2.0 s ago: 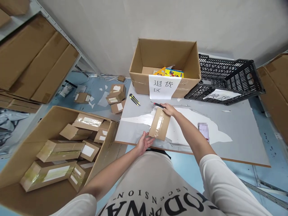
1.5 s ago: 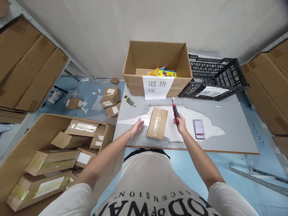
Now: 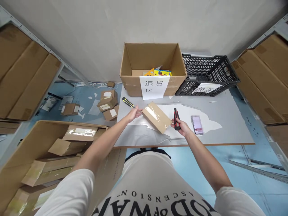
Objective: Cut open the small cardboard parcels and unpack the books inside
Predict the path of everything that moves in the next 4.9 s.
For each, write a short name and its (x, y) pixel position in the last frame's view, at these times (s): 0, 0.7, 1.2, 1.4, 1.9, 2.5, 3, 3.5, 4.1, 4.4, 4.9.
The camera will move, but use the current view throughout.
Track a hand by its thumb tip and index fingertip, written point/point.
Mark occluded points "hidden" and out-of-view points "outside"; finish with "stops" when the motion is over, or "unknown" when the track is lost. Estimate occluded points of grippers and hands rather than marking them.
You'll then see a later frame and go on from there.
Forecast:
red and black utility knife: (176, 119) (172, 111) (178, 122) (177, 125) (176, 124) (177, 124) (178, 132) (181, 125) (175, 124) (173, 130) (173, 130)
left hand: (137, 104)/(144, 109) (137, 124)/(141, 124) (149, 129)/(146, 112) (152, 129)/(150, 112) (151, 129)/(150, 112) (151, 130)/(150, 112) (152, 129)/(149, 112) (151, 129)/(150, 113) (148, 128)/(150, 120) (146, 127)/(150, 124) (146, 130)/(149, 129)
right hand: (176, 119)/(174, 120) (170, 110)/(169, 112) (177, 127)/(177, 122) (178, 129)/(178, 123) (178, 128)/(178, 123) (179, 129)/(178, 124) (180, 136)/(178, 130) (181, 130)/(182, 124) (174, 130)/(177, 124) (169, 118)/(169, 111) (163, 111)/(162, 111)

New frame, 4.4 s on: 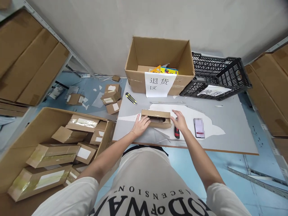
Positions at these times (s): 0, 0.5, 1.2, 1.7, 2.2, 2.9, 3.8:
left hand: (147, 125)/(151, 122) (147, 128)/(149, 128) (145, 135)/(149, 133) (149, 124)/(148, 126) (150, 126)/(148, 124) (147, 132)/(141, 114) (147, 132)/(142, 114)
right hand: (171, 118)/(172, 111) (166, 110)/(164, 111) (164, 106)/(167, 106) (167, 111)/(167, 106) (162, 124)/(163, 124) (167, 130)/(171, 115) (159, 124)/(159, 121)

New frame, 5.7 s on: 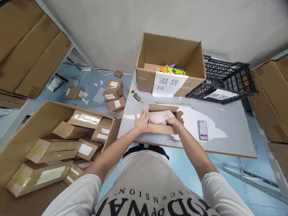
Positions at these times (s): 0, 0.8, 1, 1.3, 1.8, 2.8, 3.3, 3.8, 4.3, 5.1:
small brown cardboard parcel: (162, 121) (170, 124) (174, 125) (181, 128) stops
pink book with a tree picture: (160, 118) (158, 127) (160, 129) (171, 135) (174, 136) (185, 111) (185, 123) (182, 128) (186, 128) (178, 127)
white translucent wrapping sheet: (162, 117) (165, 122) (170, 117) (172, 117) (182, 123) (121, 88) hidden hidden hidden hidden
left hand: (155, 131)/(149, 113) (152, 126)/(151, 121) (154, 129)/(152, 123) (160, 135)/(158, 129) (164, 136)/(161, 129) (141, 96)/(152, 103) (172, 122)/(172, 115) (169, 131)/(168, 122) (172, 135)/(169, 122) (167, 129)/(169, 123)
right hand: (164, 118)/(164, 118) (177, 121)/(174, 122) (189, 122)/(188, 119) (192, 129)/(188, 121) (179, 128)/(175, 128) (195, 112)/(189, 109) (193, 119)/(189, 114) (187, 134)/(180, 126) (189, 133)/(184, 127) (184, 134)/(179, 123)

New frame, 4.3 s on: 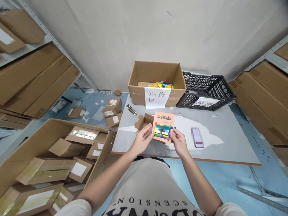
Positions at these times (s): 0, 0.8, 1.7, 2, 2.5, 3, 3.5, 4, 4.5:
small brown cardboard parcel: (146, 123) (146, 123) (146, 123) (146, 123) (146, 123) (146, 123) (146, 123) (146, 123) (154, 127)
pink book with a tree picture: (163, 127) (156, 126) (159, 119) (156, 118) (155, 121) (159, 113) (168, 86) hidden hidden
left hand: (154, 135)/(153, 125) (150, 130)/(153, 126) (157, 133)/(157, 123) (157, 132)/(157, 122) (151, 125)/(154, 120) (149, 122)/(150, 119) (136, 124)/(135, 121) (134, 123)/(135, 121) (142, 135)/(143, 133)
right hand: (170, 133)/(167, 129) (164, 133)/(162, 125) (165, 129)/(164, 122) (157, 136)/(156, 126) (164, 130)/(163, 123) (168, 120)/(165, 116) (173, 87)/(173, 87) (179, 106)/(180, 104) (162, 145)/(160, 140)

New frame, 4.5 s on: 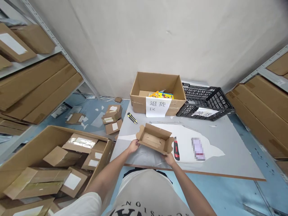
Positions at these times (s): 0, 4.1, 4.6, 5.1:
taped cardboard parcel with white label: (37, 183) (17, 187) outside outside
right hand: (162, 156)/(161, 151) (25, 177)/(36, 171) unknown

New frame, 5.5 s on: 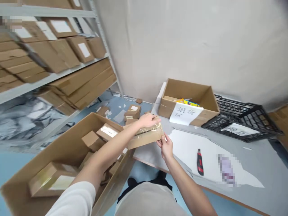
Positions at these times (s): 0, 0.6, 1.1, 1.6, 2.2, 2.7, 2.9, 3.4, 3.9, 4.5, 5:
taped cardboard parcel with white label: (144, 134) (183, 143) (183, 144) (183, 144) (183, 144) (180, 144) (180, 144) (182, 142) (186, 146) (183, 149) (181, 149)
left hand: (161, 121)/(158, 120) (197, 141)/(196, 141) (197, 141)/(195, 140) (180, 137)/(180, 129) (171, 147)/(168, 139) (172, 151)/(169, 143) (171, 151)/(169, 143) (173, 149)/(170, 142) (175, 140)/(171, 133) (175, 145)/(170, 138) (167, 148)/(165, 144)
right hand: (162, 136)/(164, 132) (198, 155)/(196, 155) (200, 153)/(197, 155) (197, 157)/(197, 158) (194, 160)/(198, 151) (194, 160)/(193, 152) (194, 160)/(192, 153) (197, 157)/(194, 154) (204, 147)/(201, 150) (198, 151)/(196, 154) (202, 163)/(200, 157)

